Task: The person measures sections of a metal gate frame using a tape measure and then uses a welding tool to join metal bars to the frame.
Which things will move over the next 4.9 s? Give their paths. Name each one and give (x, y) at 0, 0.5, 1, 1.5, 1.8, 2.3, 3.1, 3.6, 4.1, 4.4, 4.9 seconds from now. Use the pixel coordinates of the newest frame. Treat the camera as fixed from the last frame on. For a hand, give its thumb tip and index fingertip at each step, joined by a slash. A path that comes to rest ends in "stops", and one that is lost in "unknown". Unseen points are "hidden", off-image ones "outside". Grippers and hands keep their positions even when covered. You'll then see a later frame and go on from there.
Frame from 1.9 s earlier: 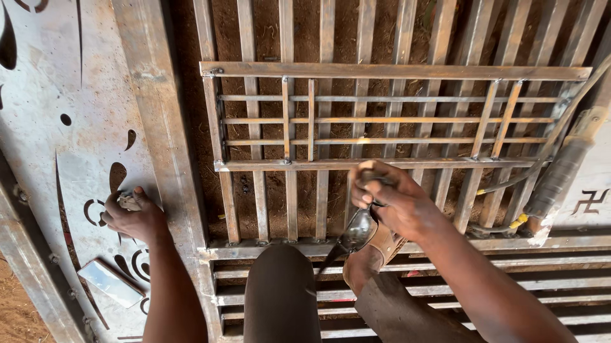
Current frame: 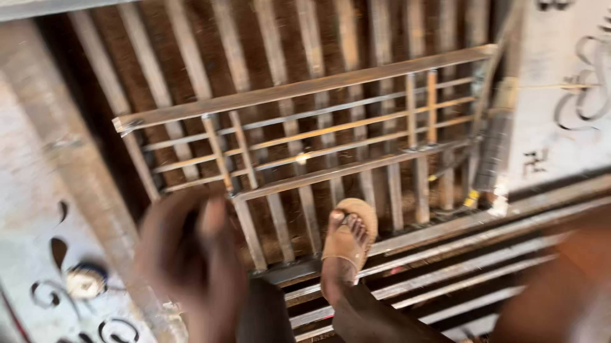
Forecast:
welding electrode holder: (495, 138) (492, 116) (514, 114) (330, 184) (305, 169) (294, 161) (295, 161) (297, 153) (304, 140) (290, 164) (290, 165)
left hand: (226, 194)/(223, 188) (227, 152)/(226, 150) (235, 154)/(236, 150) (241, 161)/(232, 150) (245, 153)/(170, 139) (246, 154)/(168, 138) (245, 155)/(169, 138) (248, 154)/(166, 135) (245, 156)/(163, 132) (245, 155)/(160, 131) (248, 155)/(156, 131)
right hand: (599, 154)/outside (472, 154)/(492, 146) (490, 142)/(508, 134) (347, 220)/(341, 176) (319, 204)/(320, 148) (315, 188)/(314, 139) (318, 188)/(318, 140) (315, 192)/(313, 145) (314, 185)/(311, 158) (309, 191)/(314, 144) (312, 195)/(315, 148)

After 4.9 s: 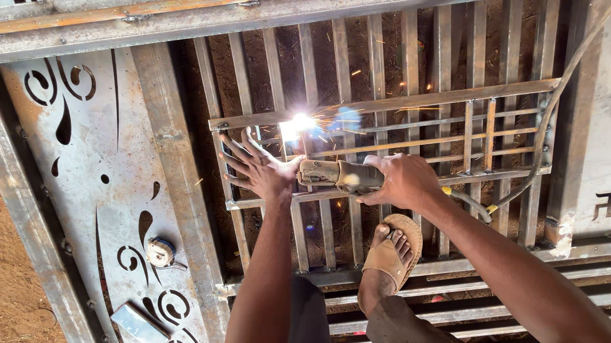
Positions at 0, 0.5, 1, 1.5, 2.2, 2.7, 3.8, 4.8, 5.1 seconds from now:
welding electrode holder: (346, 175) (347, 174) (354, 170) (374, 210) (369, 206) (367, 203) (367, 200) (317, 211) (293, 196)
left hand: (307, 161)/(237, 130) (306, 161)/(238, 131) (305, 161)/(238, 132) (303, 162)/(234, 124) (305, 163)/(236, 122) (306, 161)/(236, 123) (192, 233)/(174, 231) (182, 272)/(174, 276) (184, 268)/(175, 271)
right hand: (362, 207)/(371, 162) (363, 205)/(370, 162) (360, 208)/(361, 168) (383, 256)/(385, 207) (376, 253)/(382, 202) (376, 249)/(378, 198) (377, 242)/(375, 193) (319, 258)/(325, 215) (287, 238)/(299, 204)

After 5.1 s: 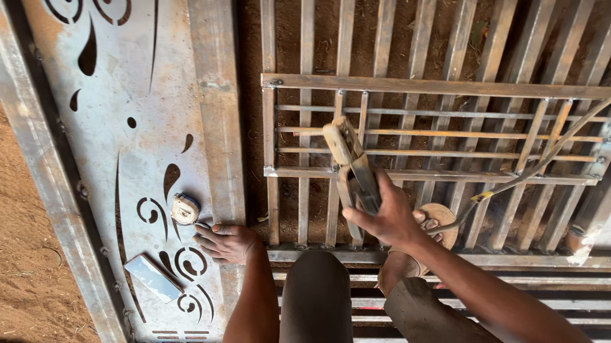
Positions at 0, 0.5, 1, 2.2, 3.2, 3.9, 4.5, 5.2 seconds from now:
welding electrode holder: (355, 170) (331, 143) (329, 146) (335, 155) (326, 164) (330, 175) stops
right hand: (346, 214)/(356, 179) (316, 183)/(332, 162) (315, 185)/(330, 163) (322, 193)/(332, 159) (316, 202)/(328, 173) (323, 217)/(334, 185) (317, 215)/(327, 187) (319, 219)/(328, 181)

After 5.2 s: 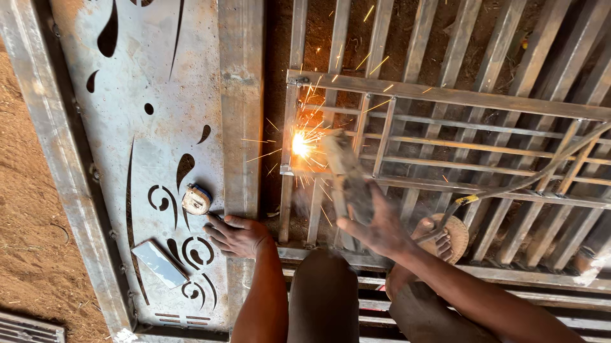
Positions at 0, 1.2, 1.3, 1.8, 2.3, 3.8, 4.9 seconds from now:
welding electrode holder: (347, 177) (384, 191) (377, 188) (376, 181) (375, 178) (369, 178) (355, 173)
right hand: (337, 224)/(348, 185) (387, 226)/(410, 199) (383, 224)/(403, 198) (381, 210)/(399, 189) (378, 205)/(398, 183) (375, 211)/(393, 181) (360, 202)/(372, 183)

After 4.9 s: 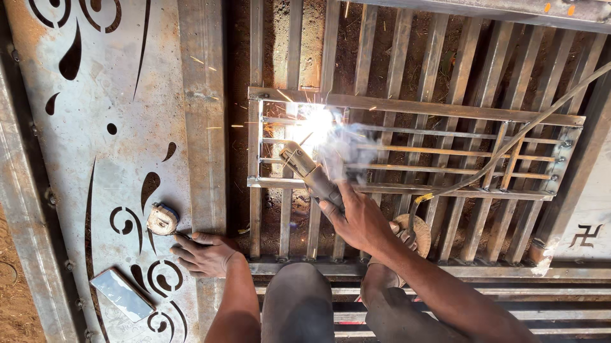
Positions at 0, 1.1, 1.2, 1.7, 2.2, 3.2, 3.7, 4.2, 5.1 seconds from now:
welding electrode holder: (316, 178) (316, 175) (315, 175) (315, 175) (334, 207) (362, 187) stops
right hand: (322, 204)/(333, 186) (320, 199)/(334, 187) (320, 199)/(333, 187) (317, 198)/(330, 179) (338, 243)/(355, 211) (348, 212)/(354, 203) (346, 211)/(350, 201) (348, 213)/(351, 198) (346, 211)/(353, 196)

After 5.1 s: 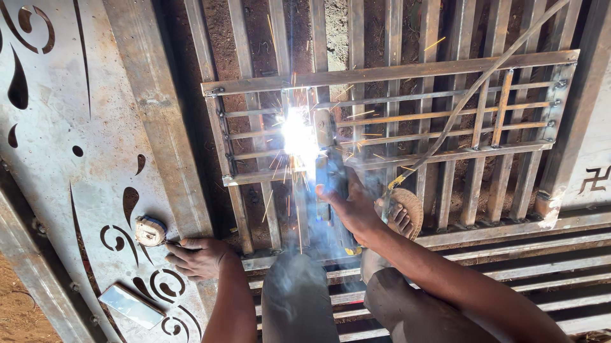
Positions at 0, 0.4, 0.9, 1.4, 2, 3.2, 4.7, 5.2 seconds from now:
welding electrode holder: (328, 162) (329, 162) (355, 163) (353, 164) (350, 161) (350, 163) (318, 190) (318, 188)
right hand: (320, 190)/(328, 172) (318, 191)/(326, 174) (342, 188)/(347, 181) (339, 191)/(347, 177) (338, 190)/(350, 161) (336, 188)/(343, 177) (338, 224)/(339, 185) (341, 224)/(343, 184)

